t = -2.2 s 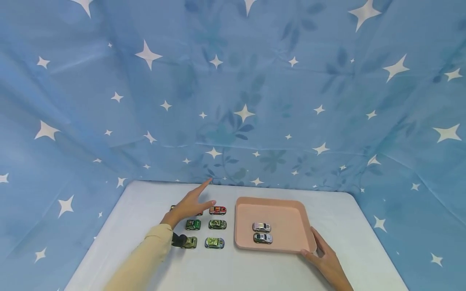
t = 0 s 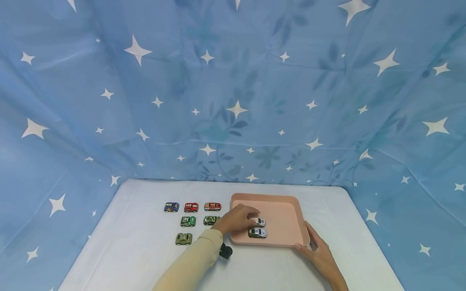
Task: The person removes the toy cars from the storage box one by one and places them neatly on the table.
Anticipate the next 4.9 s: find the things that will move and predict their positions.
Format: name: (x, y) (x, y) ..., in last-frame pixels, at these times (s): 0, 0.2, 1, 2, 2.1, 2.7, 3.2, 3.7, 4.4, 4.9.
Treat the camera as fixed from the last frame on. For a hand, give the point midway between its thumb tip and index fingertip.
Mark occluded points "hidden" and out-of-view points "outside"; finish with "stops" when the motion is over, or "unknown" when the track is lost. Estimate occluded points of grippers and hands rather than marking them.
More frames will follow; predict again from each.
white and pink toy car: (258, 222) (257, 222) (258, 220) (226, 207) (221, 207) (196, 206) (174, 209) (165, 218) stops
left hand: (262, 220) (262, 222) (261, 219) (230, 207) (226, 207) (200, 206) (178, 209) (168, 218) stops

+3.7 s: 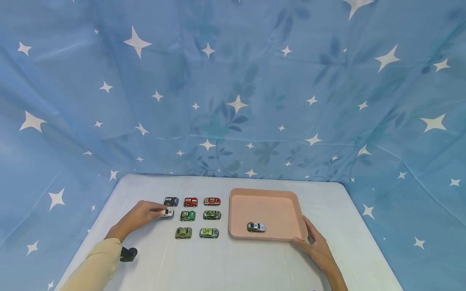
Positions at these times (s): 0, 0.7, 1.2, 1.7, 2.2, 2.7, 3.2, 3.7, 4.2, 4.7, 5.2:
left hand: (167, 213) (169, 216) (171, 213) (173, 197) (197, 190) (225, 188) (244, 194) (257, 202) (264, 216) (264, 224) (263, 228)

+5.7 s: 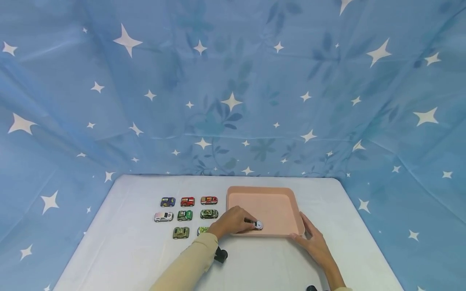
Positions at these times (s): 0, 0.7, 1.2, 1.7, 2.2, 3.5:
white and green toy car: (254, 224) (250, 219) (230, 213) (210, 212) (188, 213) (158, 230)
left hand: (260, 225) (255, 220) (235, 214) (214, 213) (192, 215) (161, 229)

